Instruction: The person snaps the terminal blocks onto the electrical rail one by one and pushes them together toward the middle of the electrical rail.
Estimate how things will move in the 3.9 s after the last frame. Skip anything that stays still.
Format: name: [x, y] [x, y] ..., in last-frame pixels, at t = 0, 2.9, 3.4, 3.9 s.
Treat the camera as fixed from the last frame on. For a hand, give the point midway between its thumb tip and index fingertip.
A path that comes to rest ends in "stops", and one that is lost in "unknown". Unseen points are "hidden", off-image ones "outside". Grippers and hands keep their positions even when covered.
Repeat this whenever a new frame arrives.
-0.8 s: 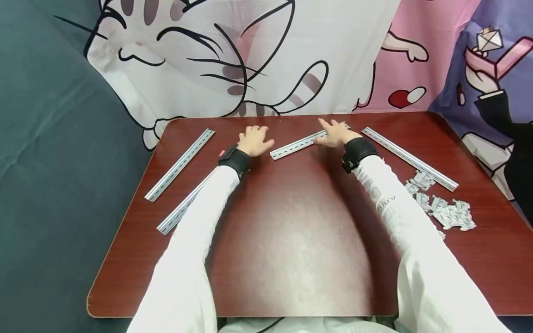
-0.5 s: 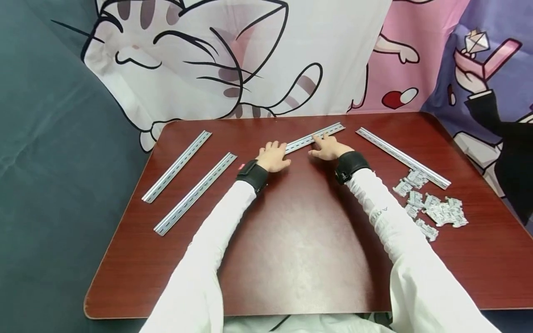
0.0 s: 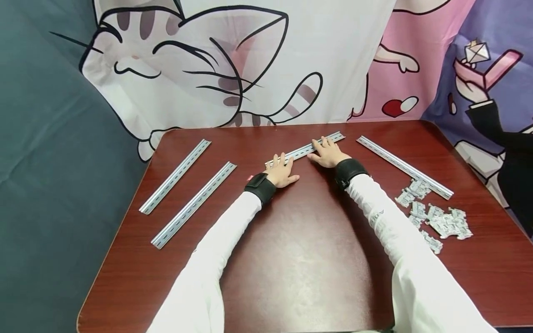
slotted metal rail: [306, 150] [306, 194] stops
gray terminal block: hidden [400, 175] [271, 202] [269, 199]
left hand: [289, 166] [257, 223] [263, 223] [261, 221]
right hand: [303, 147] [381, 176] [270, 203] [264, 205]

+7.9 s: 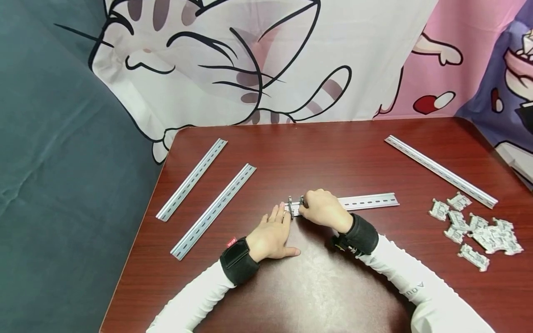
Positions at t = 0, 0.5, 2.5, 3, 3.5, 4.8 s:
gray terminal block: [439, 209] [439, 209] [428, 205] [420, 195] hidden [374, 201]
right hand: [300, 211] [298, 210] [429, 205] [412, 193] unknown

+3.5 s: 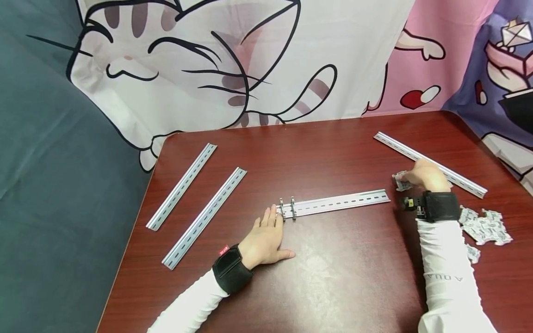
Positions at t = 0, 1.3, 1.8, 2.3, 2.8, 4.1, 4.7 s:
gray terminal block: hidden [362, 200] [362, 200] [362, 200] [360, 196] [338, 199] [334, 199]

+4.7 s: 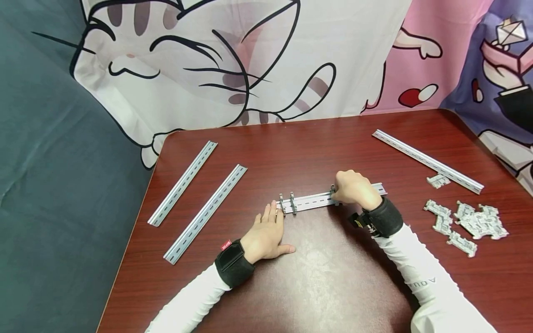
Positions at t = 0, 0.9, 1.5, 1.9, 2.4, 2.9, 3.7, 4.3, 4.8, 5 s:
gray terminal block: [293, 203] [293, 203] [294, 200] [304, 198] [313, 196] [318, 195] [326, 194] [331, 193] stops
right hand: [331, 198] [294, 204] [291, 206] [301, 204] [311, 202] [318, 200] [326, 198] [328, 197] [282, 207] [277, 208]

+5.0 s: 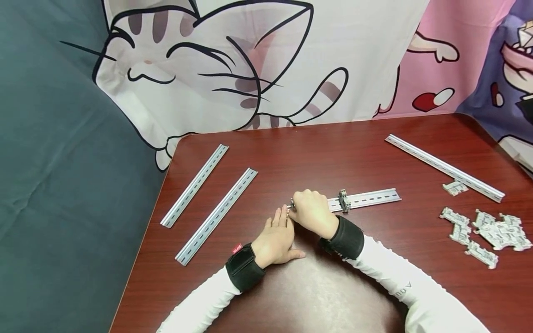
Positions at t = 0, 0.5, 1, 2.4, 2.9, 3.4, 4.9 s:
gray terminal block: [293, 205] [294, 204] [312, 201] [326, 199] [332, 199] [334, 198] [338, 198]
right hand: [287, 212] [288, 212] [310, 208] [324, 205] [329, 204] [333, 202] [342, 214]

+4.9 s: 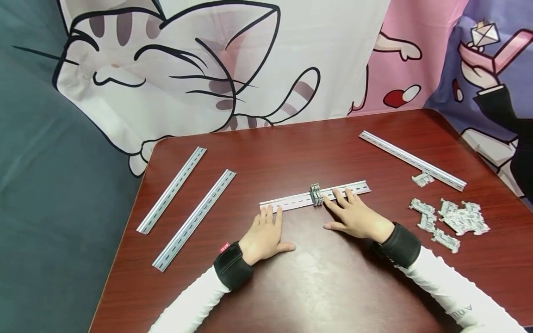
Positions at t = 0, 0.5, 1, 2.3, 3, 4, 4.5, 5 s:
slotted metal rail: [316, 198] [304, 186] [300, 173] [293, 144] stops
slotted metal rail: [411, 159] [411, 159] [411, 159] [411, 159] [411, 159] [411, 157] [401, 159] [380, 162]
gray terminal block: [313, 195] [302, 184] [297, 171] [290, 142] [290, 138] stops
gray terminal block: [316, 194] [304, 183] [299, 170] [292, 141] stops
gray terminal block: [319, 194] [307, 183] [301, 170] [294, 141] stops
left hand: [281, 226] [276, 209] [272, 192] [268, 159] [266, 153] [360, 156] [355, 161] [338, 169]
right hand: [318, 210] [306, 199] [298, 185] [293, 152] [297, 143] [398, 163] [385, 163] [371, 164]

